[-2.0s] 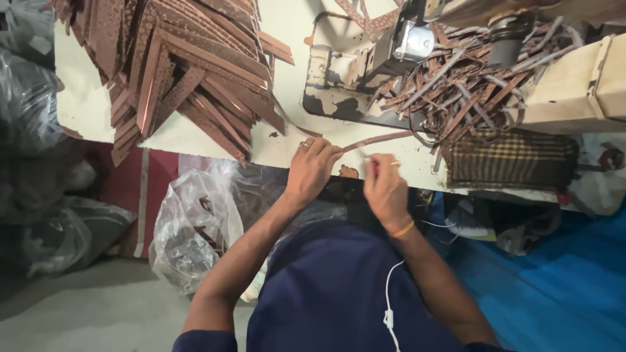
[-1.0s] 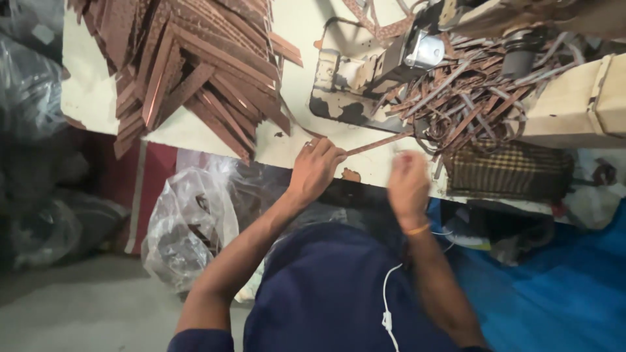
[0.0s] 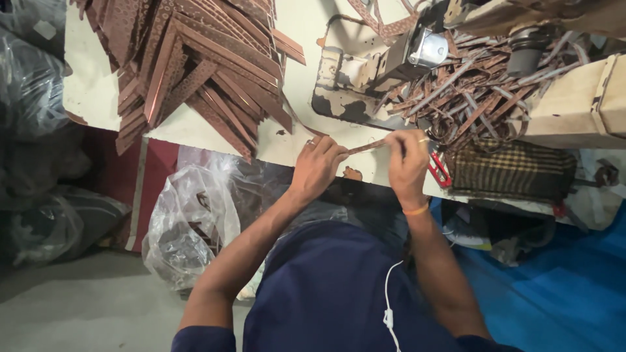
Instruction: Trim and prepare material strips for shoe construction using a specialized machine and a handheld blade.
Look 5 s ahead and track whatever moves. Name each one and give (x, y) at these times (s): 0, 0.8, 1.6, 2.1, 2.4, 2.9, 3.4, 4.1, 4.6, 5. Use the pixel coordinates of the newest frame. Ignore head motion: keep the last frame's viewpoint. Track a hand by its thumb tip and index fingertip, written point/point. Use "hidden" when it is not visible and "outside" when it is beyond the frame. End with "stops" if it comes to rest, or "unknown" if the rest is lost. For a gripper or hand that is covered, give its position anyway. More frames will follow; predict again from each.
thin brown strip: (368, 147) (359, 150) (364, 142) (359, 130) (381, 170) (398, 128) (405, 131) (376, 144) (369, 152) (391, 162)
V-shaped brown patterned strap: (176, 24) (176, 24) (176, 24) (176, 24) (169, 35) (353, 138) (378, 173) (398, 180) (387, 145) (397, 196)
left hand: (344, 158)/(344, 154) (344, 157)/(344, 154) (343, 153)/(339, 151) (338, 177)/(335, 168) (183, 63)/(156, 50) (341, 183)/(341, 164) (370, 173)/(372, 161) (373, 156)/(373, 148) (366, 133)/(369, 129) (379, 175)/(386, 170)
right hand: (388, 139)/(389, 139) (372, 144)/(375, 143) (389, 142)/(389, 142) (357, 152)/(357, 146) (386, 150)/(378, 135) (382, 154)/(382, 144) (399, 154)/(389, 145) (380, 167)/(371, 155) (379, 191)/(374, 181) (396, 161)/(395, 154)

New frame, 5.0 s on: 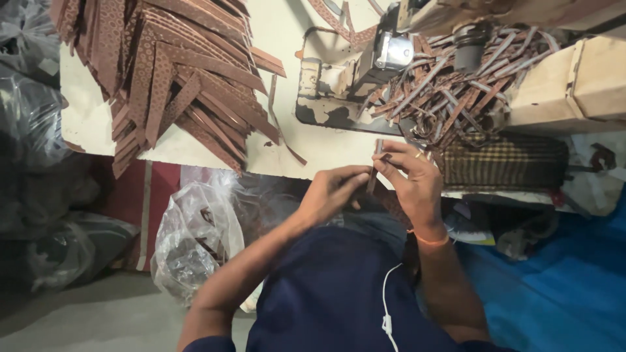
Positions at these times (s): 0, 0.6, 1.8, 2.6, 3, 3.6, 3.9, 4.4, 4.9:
red thread snips: (420, 164) (420, 164) (420, 164) (420, 164) (420, 164) (420, 164) (420, 164) (420, 164) (409, 155)
thin brown strip: (376, 164) (376, 166) (367, 163) (357, 99) (356, 93) (365, 87) (365, 86) (362, 67) (359, 47)
V-shaped brown patterned strap: (385, 198) (378, 194) (392, 106) (377, 40) (378, 44) (383, 35) (383, 33) (377, 61) (372, 51)
left hand: (365, 178)/(372, 172) (370, 188)/(364, 176) (379, 132)/(376, 112) (377, 62)/(368, 55) (376, 51)/(366, 40) (376, 52)/(367, 16) (374, 52)/(368, 15) (376, 91)/(337, 36) (329, 61)/(321, 38)
right hand: (379, 163)/(378, 156) (378, 167)/(391, 153) (382, 147)/(388, 120) (377, 77)/(385, 34) (377, 72)/(393, 41) (381, 59)/(397, 24) (382, 54)/(398, 22) (429, 134)/(434, 125) (410, 154)/(412, 150)

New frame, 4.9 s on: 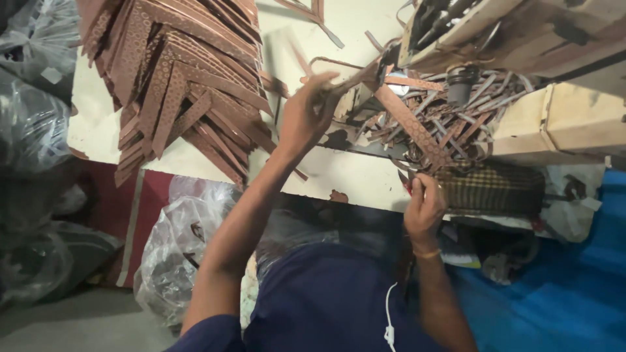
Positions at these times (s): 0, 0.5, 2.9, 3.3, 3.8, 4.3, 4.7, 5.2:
red thread snips: (409, 180) (357, 159) (391, 167) (391, 167) (391, 167) (367, 171) (385, 167) (374, 177)
thin brown strip: (365, 85) (360, 65) stops
V-shaped brown patterned strap: (381, 90) (378, 89) (386, 28) (358, 70) (363, 77) stops
thin brown strip: hidden hidden hidden (461, 178) (417, 211) (353, 180) (353, 182) (357, 172)
left hand: (341, 95)/(335, 75) (332, 129)/(330, 126) (378, 46)/(381, 55) (333, 79)/(342, 95) (389, 186)/(419, 166) (335, 181)/(333, 181) (328, 185)/(340, 178) (335, 182)/(341, 177)
right hand: (410, 179)/(411, 175) (360, 132)/(353, 125) outside (480, 154)/(479, 156) (409, 179)/(408, 171) (376, 173)/(378, 167) (381, 172)/(386, 169) (371, 183)/(378, 180)

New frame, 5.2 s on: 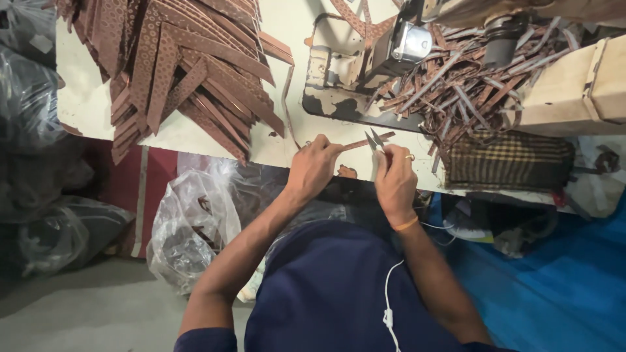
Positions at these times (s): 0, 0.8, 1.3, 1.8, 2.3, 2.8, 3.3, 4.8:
red thread snips: (379, 149) (381, 163) (407, 139) (413, 147) stops
thin brown strip: (360, 144) (360, 143) (361, 141) (374, 132) (364, 135) (364, 124) (445, 133) (381, 127)
V-shaped brown patterned strap: (171, 29) (171, 29) (171, 29) (191, 51) (278, 100) (381, 158) (370, 143) (353, 152)
left hand: (336, 154)/(343, 149) (334, 155)/(340, 151) (333, 155)/(338, 152) (218, 75)/(204, 65) (265, 116)/(271, 104) (360, 151)/(365, 145) (353, 144)/(360, 139) (333, 141)/(340, 132)
right hand: (375, 156)/(382, 153) (378, 161)/(381, 160) (404, 146)/(410, 144) (372, 156)/(368, 149) (367, 158)/(363, 151) (364, 160)/(359, 144) (443, 152)/(443, 140) (388, 153)/(388, 140)

